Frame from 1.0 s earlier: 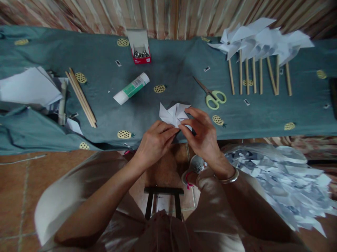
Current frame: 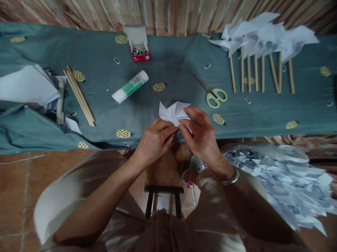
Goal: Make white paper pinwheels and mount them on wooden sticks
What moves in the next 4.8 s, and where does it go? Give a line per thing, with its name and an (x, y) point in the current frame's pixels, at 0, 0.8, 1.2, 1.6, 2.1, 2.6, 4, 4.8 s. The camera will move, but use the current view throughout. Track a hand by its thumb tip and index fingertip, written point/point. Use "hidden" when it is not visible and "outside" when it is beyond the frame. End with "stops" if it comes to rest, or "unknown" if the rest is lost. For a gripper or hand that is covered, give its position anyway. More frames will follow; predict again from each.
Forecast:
white paper pinwheel: (175, 115) (173, 114) (174, 115) (172, 115) (173, 115) (171, 113) (176, 104) (166, 103)
left hand: (175, 133)/(179, 129) (173, 133)/(179, 130) (174, 133)/(179, 130) (174, 133)/(179, 130) (174, 133)/(179, 130) (173, 133)/(178, 130) (173, 105)/(170, 99) (171, 104)/(167, 105)
right hand: (182, 126)/(178, 124) (181, 126)/(170, 121) (187, 126)/(177, 119) (183, 125)/(172, 121) (184, 124)/(175, 117) (178, 124)/(168, 118) (190, 105)/(192, 89) (174, 105)/(178, 88)

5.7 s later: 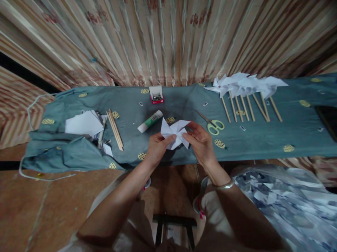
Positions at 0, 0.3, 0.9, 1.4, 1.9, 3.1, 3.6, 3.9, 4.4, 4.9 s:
white paper pinwheel: (175, 134) (175, 133) (170, 134) (163, 131) (166, 132) (162, 128) (157, 121) (166, 124) (170, 126) (177, 127)
left hand: (179, 136)/(176, 136) (178, 134)/(176, 134) (173, 136)/(170, 135) (163, 132)/(165, 131) (166, 133)/(167, 131) (163, 129)/(162, 129) (160, 122)/(158, 123) (169, 125)/(166, 125) (172, 128)/(170, 127) (179, 130)/(177, 128)
right hand: (182, 134)/(186, 123) (187, 130)/(186, 125) (172, 110)/(169, 109) (157, 98)/(155, 98) (157, 97)/(156, 97) (185, 122)/(183, 125) (187, 129)/(186, 132) (187, 131)/(186, 131) (189, 133)/(184, 134) (200, 128)/(200, 128)

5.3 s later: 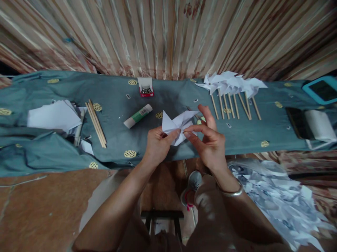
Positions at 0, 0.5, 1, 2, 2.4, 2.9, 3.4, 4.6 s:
left hand: (181, 131)/(179, 131) (187, 132)/(183, 132) (188, 133)/(183, 133) (185, 133)/(182, 131) (185, 133)/(182, 131) (185, 134)/(182, 133) (188, 135)/(183, 133) (183, 134)/(179, 134)
right hand: (185, 133)/(184, 133) (187, 134)/(186, 133) (186, 134)/(186, 133) (185, 134)/(185, 133) (186, 134)/(185, 133) (185, 134)/(184, 133) (184, 134)/(184, 133) (181, 132)/(188, 118)

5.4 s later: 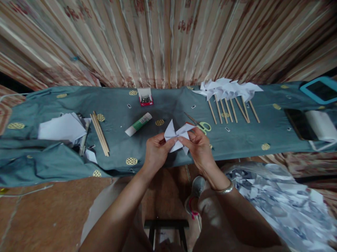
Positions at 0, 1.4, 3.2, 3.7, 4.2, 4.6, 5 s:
white paper pinwheel: (178, 137) (177, 136) (175, 135) (178, 134) (187, 143) (172, 160) (174, 155)
wooden stick: (102, 132) (102, 132) (102, 132) (101, 119) (172, 167) stops
metal thumbtack: (177, 138) (177, 139) (176, 135) (179, 135) (189, 143) hidden hidden
left hand: (180, 138)/(178, 138) (180, 139)/(177, 137) (104, 131)/(103, 127) (104, 127)/(104, 123) (178, 168)/(175, 169) (177, 169)/(176, 171) (178, 171)/(175, 171)
right hand: (178, 138)/(185, 125) (177, 139)/(183, 127) (177, 135)/(180, 129) (180, 134)/(183, 128) (189, 144)/(193, 141) (176, 161)/(175, 160) (181, 158)/(176, 156)

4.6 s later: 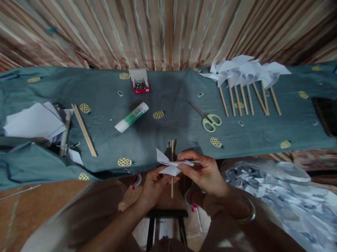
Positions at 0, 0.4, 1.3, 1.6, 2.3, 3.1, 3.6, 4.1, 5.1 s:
white paper pinwheel: (173, 164) (176, 157) (175, 156) (176, 157) (176, 156) (173, 150) stops
wooden stick: (173, 169) (172, 167) (172, 167) (172, 168) (171, 168) (174, 175) (176, 189) (179, 195) (177, 195)
left hand: (179, 173)/(177, 174) (179, 174)/(175, 173) (177, 174)/(175, 172) (176, 174)/(175, 172) (175, 172)/(175, 173) (182, 177)/(181, 177) (183, 186)/(183, 181) (187, 187)/(184, 181) (186, 190)/(184, 183)
right hand: (177, 165)/(177, 164) (184, 160)/(178, 159) (182, 156)/(178, 154) (183, 157)/(178, 154) (184, 157)/(179, 153) (175, 149)/(175, 149) (173, 149)/(172, 146) (173, 150)/(176, 144) (174, 149)/(175, 146)

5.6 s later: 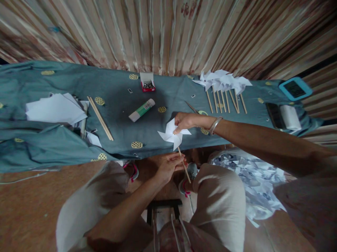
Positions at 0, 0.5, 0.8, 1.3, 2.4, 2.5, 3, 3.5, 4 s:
white paper pinwheel: (174, 134) (173, 133) (174, 133) (176, 131) (193, 107) (195, 105) (191, 103) (186, 100) (186, 100)
wooden stick: (183, 160) (179, 160) (174, 161) (177, 160) (190, 137) (192, 134) (187, 131) (185, 128) (184, 128)
metal thumbtack: hidden hidden hidden hidden (192, 107) (194, 104) (190, 103) (186, 100) (186, 100)
left hand: (187, 157)/(185, 157) (185, 158)/(182, 158) (180, 157)/(179, 158) (183, 157)/(180, 156) (198, 132)/(191, 133) (201, 131)/(193, 132) (195, 129)/(188, 129) (191, 127)/(185, 126) (191, 127)/(185, 126)
right hand: (175, 134)/(175, 133) (175, 134)/(176, 132) (175, 134)/(175, 132) (174, 133)/(183, 129) (206, 103)/(199, 108) (208, 103)/(201, 108) (205, 103)/(198, 109) (196, 105)/(190, 110) (198, 103)/(191, 110)

